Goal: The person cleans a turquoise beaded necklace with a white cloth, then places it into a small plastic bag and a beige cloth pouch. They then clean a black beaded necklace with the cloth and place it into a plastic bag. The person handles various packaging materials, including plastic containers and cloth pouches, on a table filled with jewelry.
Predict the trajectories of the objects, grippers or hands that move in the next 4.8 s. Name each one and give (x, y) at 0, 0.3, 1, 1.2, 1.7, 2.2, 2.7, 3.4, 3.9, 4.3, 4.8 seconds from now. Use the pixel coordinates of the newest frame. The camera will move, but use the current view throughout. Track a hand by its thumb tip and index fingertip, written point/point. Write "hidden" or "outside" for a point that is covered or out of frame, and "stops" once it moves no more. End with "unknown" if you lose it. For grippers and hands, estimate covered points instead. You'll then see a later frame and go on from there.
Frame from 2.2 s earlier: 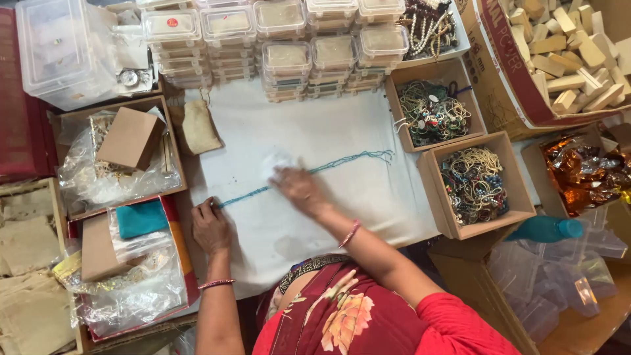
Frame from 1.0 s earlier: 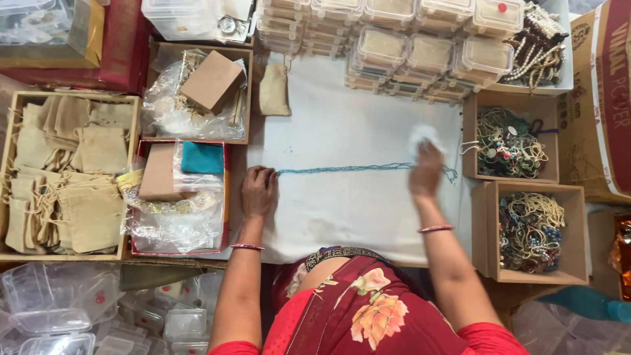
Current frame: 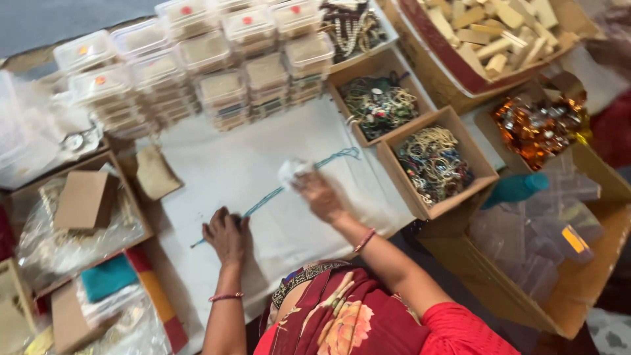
turquoise beaded necklace: (274, 193) (286, 189) (287, 198) (284, 199) (289, 199) (279, 208) (284, 204) (275, 211) (280, 207) (270, 209) (263, 205)
white cloth: (294, 174) (344, 160) (337, 146) (309, 169) (346, 146) (295, 185) (199, 235) (287, 174) (345, 158) (299, 174) (303, 181)
left hand: (248, 221)/(236, 216) (231, 226)/(223, 225) (231, 233)/(221, 239) (235, 235)/(220, 241) (219, 249)/(214, 245) (197, 255)/(196, 246) (202, 258)/(194, 249) (198, 260)/(195, 255) (201, 257)/(196, 255) (190, 250)/(183, 256) (181, 249)/(176, 252)
right hand: (309, 189)/(293, 180) (351, 179)/(336, 170) (338, 165)/(327, 155) (311, 189)/(301, 184) (351, 160)/(344, 153) (306, 200)/(300, 192) (234, 234)/(216, 235) (310, 188)/(295, 177) (357, 171)/(344, 159) (313, 181)/(302, 174) (320, 188)/(308, 182)

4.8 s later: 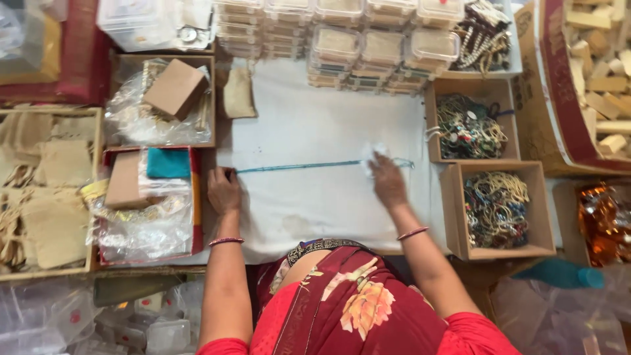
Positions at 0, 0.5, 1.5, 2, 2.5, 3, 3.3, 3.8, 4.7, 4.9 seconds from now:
turquoise beaded necklace: (320, 165) (327, 166) (330, 167) (322, 167) (324, 164) (344, 154) (352, 150) (325, 150) (334, 149) (324, 143)
white cloth: (374, 156) (280, 161) (272, 148) (365, 146) (413, 160) (424, 176) stops
left hand: (233, 171)/(228, 171) (235, 172)/(230, 174) (235, 173)/(231, 173) (236, 172)/(230, 174) (241, 161)/(234, 166) (320, 131)/(314, 130) (335, 148)/(340, 145) (316, 122)/(318, 119) (315, 147)/(318, 155) (320, 140)/(327, 152)
right hand: (378, 172)/(369, 161) (288, 180)/(273, 169) (281, 167)/(265, 156) (371, 168)/(365, 153) (411, 178)/(413, 157) (338, 137)/(332, 135) (343, 130)/(336, 123) (325, 159)/(325, 156) (333, 155)/(335, 149) (327, 149)/(328, 147)

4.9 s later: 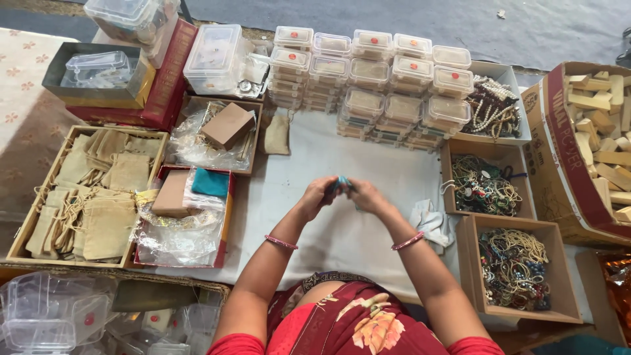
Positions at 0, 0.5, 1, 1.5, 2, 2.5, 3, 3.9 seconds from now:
turquoise beaded necklace: (341, 184) (334, 191) (332, 178) (342, 189) (345, 198) (343, 204) (350, 205) (314, 214)
left hand: (337, 180)/(342, 191) (334, 173)/(337, 195) (340, 176)/(332, 179) (341, 194)/(343, 196) (340, 196)/(345, 199) (337, 199)/(338, 196) (347, 208)/(352, 202) (305, 218)/(303, 212)
right hand: (343, 190)/(344, 190) (345, 185)/(344, 191) (338, 191)/(337, 195) (349, 183)/(344, 184) (347, 206)/(346, 195) (345, 207)/(345, 200) (355, 198)/(352, 194) (319, 204)/(312, 206)

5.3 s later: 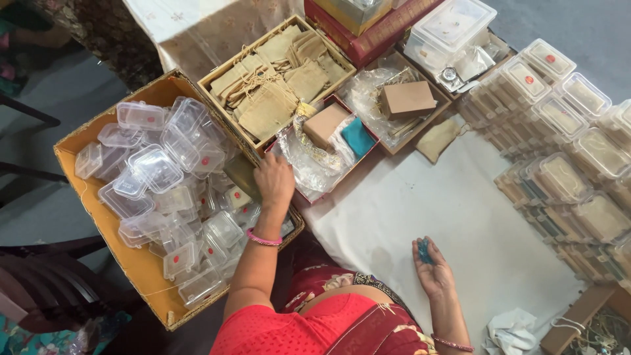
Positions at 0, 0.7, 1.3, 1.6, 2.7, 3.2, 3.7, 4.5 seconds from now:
turquoise beaded necklace: (424, 251) (419, 253) (421, 256) (420, 261) (434, 247) (438, 251) (425, 259) (426, 262)
tiny clear zip bag: hidden hidden (272, 138) (307, 144) (434, 232) (436, 238) (421, 246) (389, 134)
left hand: (286, 168)/(279, 159) (279, 151)/(273, 147) (270, 144)/(266, 147) (308, 150)/(293, 131) (441, 239)/(434, 228) (444, 250)/(439, 235) (418, 245)/(417, 237) (387, 142)/(387, 140)
right hand: (432, 245)/(426, 238) (425, 245)/(419, 238) (428, 249)/(421, 242) (428, 254)/(421, 246) (442, 238)/(437, 230) (438, 245)/(438, 238) (429, 250)/(426, 242) (429, 255)/(426, 250)

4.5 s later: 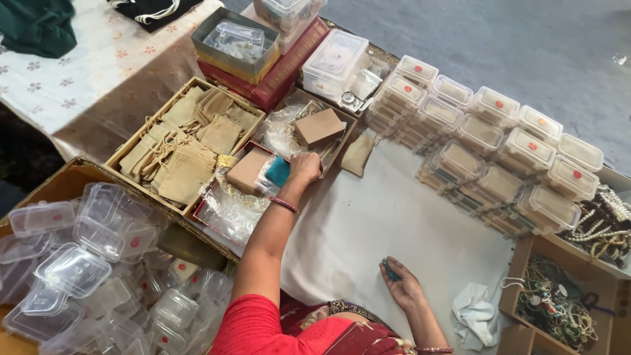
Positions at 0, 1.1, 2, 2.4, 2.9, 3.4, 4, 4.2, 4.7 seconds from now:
turquoise beaded necklace: (390, 270) (393, 267) (298, 242) (277, 253) (280, 222) (278, 222) stops
large crinkled clear plastic packet: (233, 211) (233, 211) (256, 217) (255, 214) (243, 228) (248, 227) (249, 237) stops
left hand: (319, 170)/(319, 169) (323, 170)/(320, 162) (247, 202)/(232, 197) (265, 202)/(241, 190) (225, 216)/(226, 222) (245, 226)/(236, 224) (244, 230)/(244, 227) (253, 248)/(247, 240) (258, 232)/(247, 220)
right hand: (391, 263)/(388, 258) (394, 261)/(391, 254) (293, 234)/(286, 230) (266, 250)/(266, 251) (273, 217)/(270, 214) (271, 221)/(267, 218) (265, 225)/(261, 221) stops

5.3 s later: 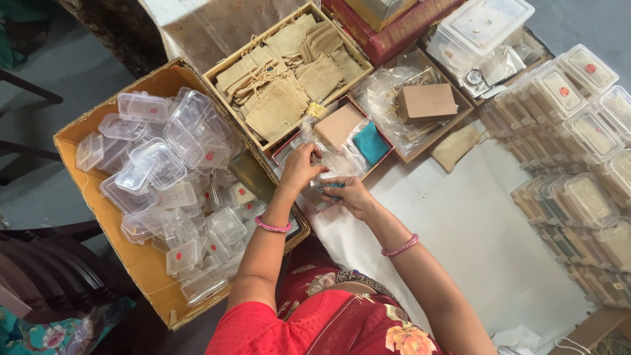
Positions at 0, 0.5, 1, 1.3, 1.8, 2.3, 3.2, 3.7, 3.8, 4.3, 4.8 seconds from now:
turquoise beaded necklace: (332, 189) (341, 179) (336, 175) (341, 175) (379, 219) (423, 267) (424, 243) (434, 243) (439, 241) (438, 242) (426, 234)
small clear plastic bag: hidden (310, 188) (317, 182) (319, 196) (320, 181) (360, 189) (424, 207) (428, 209) (429, 214) (406, 179) (403, 177)
large crinkled clear plastic packet: (330, 168) (323, 169) (326, 162) (327, 170) (321, 158) stops
left hand: (327, 169)/(317, 155) (308, 175)/(305, 163) (314, 163)/(312, 158) (320, 191)/(312, 169) (321, 177)/(313, 174) (367, 172)/(361, 163) (412, 229)/(423, 222) (430, 228)/(428, 227) (432, 225)/(430, 225) (402, 207)/(411, 198) (403, 213)/(409, 203)
right hand: (326, 189)/(320, 183) (334, 175)/(332, 171) (326, 180)/(323, 172) (333, 178)/(331, 172) (379, 217)/(370, 208) (426, 265)/(421, 254) (429, 240)/(426, 233) (438, 239)/(437, 230) (443, 237)/(441, 228) (443, 237)/(440, 228) (430, 229)/(426, 222)

